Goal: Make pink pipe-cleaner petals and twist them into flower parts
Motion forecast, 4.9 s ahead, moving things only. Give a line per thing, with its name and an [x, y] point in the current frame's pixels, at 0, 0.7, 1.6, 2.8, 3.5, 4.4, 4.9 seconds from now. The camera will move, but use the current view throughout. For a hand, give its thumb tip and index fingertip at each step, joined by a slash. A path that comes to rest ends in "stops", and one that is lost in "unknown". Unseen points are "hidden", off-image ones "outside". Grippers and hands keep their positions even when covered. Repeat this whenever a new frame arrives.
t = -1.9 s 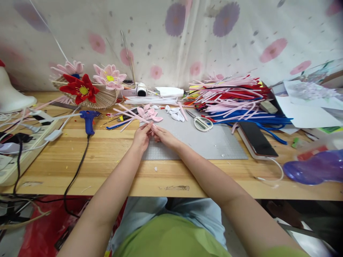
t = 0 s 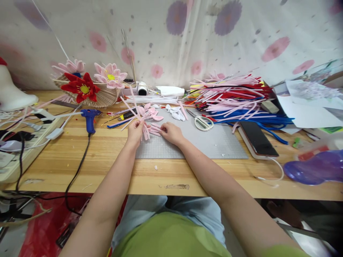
pink pipe-cleaner petal bundle: [145, 125] [151, 126] [155, 126] [159, 127] stops
left hand: [146, 118]/[144, 124] [153, 123]/[152, 126] [157, 122]/[155, 125] [158, 130]/[158, 134] [162, 131]/[158, 123] [163, 128]/[160, 130] [160, 130]/[158, 130]
right hand: [159, 131]/[161, 131] [157, 130]/[159, 131] [167, 116]/[168, 118] [185, 111]/[186, 110] [167, 119]/[165, 116] [158, 122]/[160, 126] [161, 120]/[163, 124]

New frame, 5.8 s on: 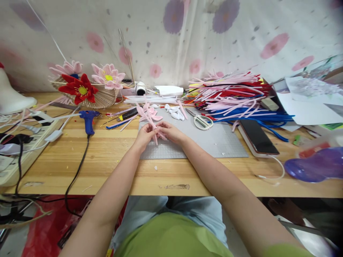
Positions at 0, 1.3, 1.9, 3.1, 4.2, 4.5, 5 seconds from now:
pink pipe-cleaner petal bundle: [155, 128] [155, 127] [155, 129] [151, 126] [146, 126] [145, 125] [149, 125]
left hand: [161, 128]/[156, 128] [158, 126]/[155, 128] [159, 130]/[155, 127] [154, 122]/[153, 125] [146, 119]/[143, 124] [144, 119]/[142, 124] [153, 120]/[151, 123]
right hand: [156, 128]/[157, 126] [158, 128]/[159, 129] [154, 129]/[158, 130] [151, 138]/[153, 136] [154, 127]/[157, 134] [154, 126]/[155, 133] [148, 134]/[153, 129]

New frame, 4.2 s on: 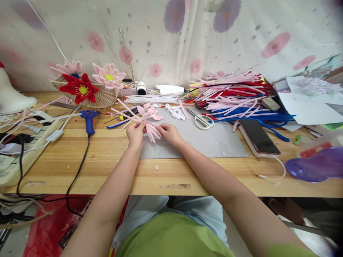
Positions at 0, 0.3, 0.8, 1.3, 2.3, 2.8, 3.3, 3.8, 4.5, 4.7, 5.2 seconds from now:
pink pipe-cleaner petal bundle: [147, 126] [146, 125] [150, 125] [150, 127] [148, 123] [154, 127] [160, 125] [161, 123] [163, 122] [163, 123] [161, 126]
left hand: [146, 118]/[144, 124] [144, 118]/[143, 124] [154, 119]/[151, 123] [153, 121]/[150, 125] [150, 121]/[150, 123] [156, 121]/[157, 124] [163, 124]/[160, 131] [161, 123]/[161, 129] [160, 122]/[161, 129] [160, 123]/[163, 129] [160, 127]/[166, 128]
right hand: [155, 127]/[157, 134] [155, 125]/[156, 132] [148, 133]/[154, 128] [152, 138]/[150, 136] [150, 128]/[153, 135] [150, 131]/[153, 139] [160, 124]/[161, 126] [161, 120]/[164, 123] [163, 118]/[163, 119] [162, 118]/[162, 120] [160, 122]/[161, 122]

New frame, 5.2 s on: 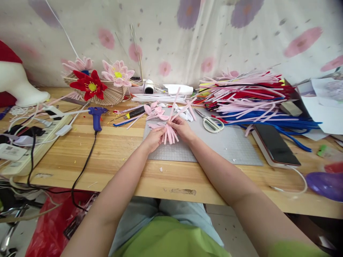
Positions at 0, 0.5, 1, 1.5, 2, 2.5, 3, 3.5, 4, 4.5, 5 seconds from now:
pink pipe-cleaner petal bundle: [168, 126] [171, 127] [172, 124] [169, 130] [167, 127] [168, 123] [170, 124] [164, 122] [162, 124] stops
left hand: [167, 128]/[173, 128] [171, 127]/[175, 127] [174, 127]/[178, 129] [169, 128]/[175, 130] [171, 133]/[173, 132] [169, 126]/[171, 131] [171, 127]/[171, 134] [166, 120]/[168, 125] [164, 124]/[166, 128] [161, 127]/[159, 127] [160, 126]/[158, 126]
right hand: [167, 122]/[168, 122] [169, 122]/[171, 121] [172, 120]/[173, 121] [168, 126]/[169, 124] [166, 124]/[167, 124] [166, 121]/[167, 122] [169, 119]/[172, 120] [162, 118]/[166, 120] [160, 119]/[164, 122] [162, 124]/[162, 124] [159, 121]/[162, 124]

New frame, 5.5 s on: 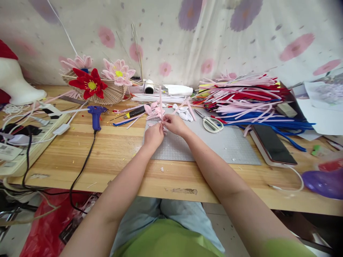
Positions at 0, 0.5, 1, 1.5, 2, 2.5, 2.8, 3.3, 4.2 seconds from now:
pink pipe-cleaner petal bundle: [162, 122] [162, 122] [162, 123] [158, 122] [151, 121] [155, 122] stops
left hand: [163, 126]/[163, 130] [160, 125]/[160, 126] [164, 127]/[164, 132] [159, 121]/[159, 122] [151, 118]/[150, 122] [158, 120]/[157, 120] [159, 124]/[156, 125] [156, 123]/[154, 123] [155, 120]/[155, 123]
right hand: [162, 123]/[163, 123] [162, 120]/[163, 121] [163, 122]/[163, 124] [163, 120]/[164, 123] [153, 125]/[156, 127] [157, 123]/[159, 125] [157, 127]/[158, 129] [155, 127]/[158, 130] [154, 125]/[157, 131]

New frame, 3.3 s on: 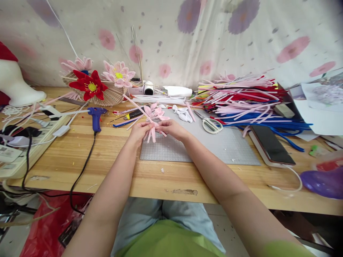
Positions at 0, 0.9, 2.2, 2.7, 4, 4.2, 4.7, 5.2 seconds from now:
left hand: [156, 124]/[154, 124] [155, 121]/[154, 124] [158, 124]/[157, 124] [153, 120]/[153, 121] [152, 123]/[151, 127] [151, 123]/[148, 126] [151, 116]/[156, 118] [154, 118]/[156, 122]
right hand: [155, 128]/[158, 131] [154, 126]/[157, 132] [157, 126]/[157, 131] [152, 128]/[153, 129] [151, 129]/[151, 132] stops

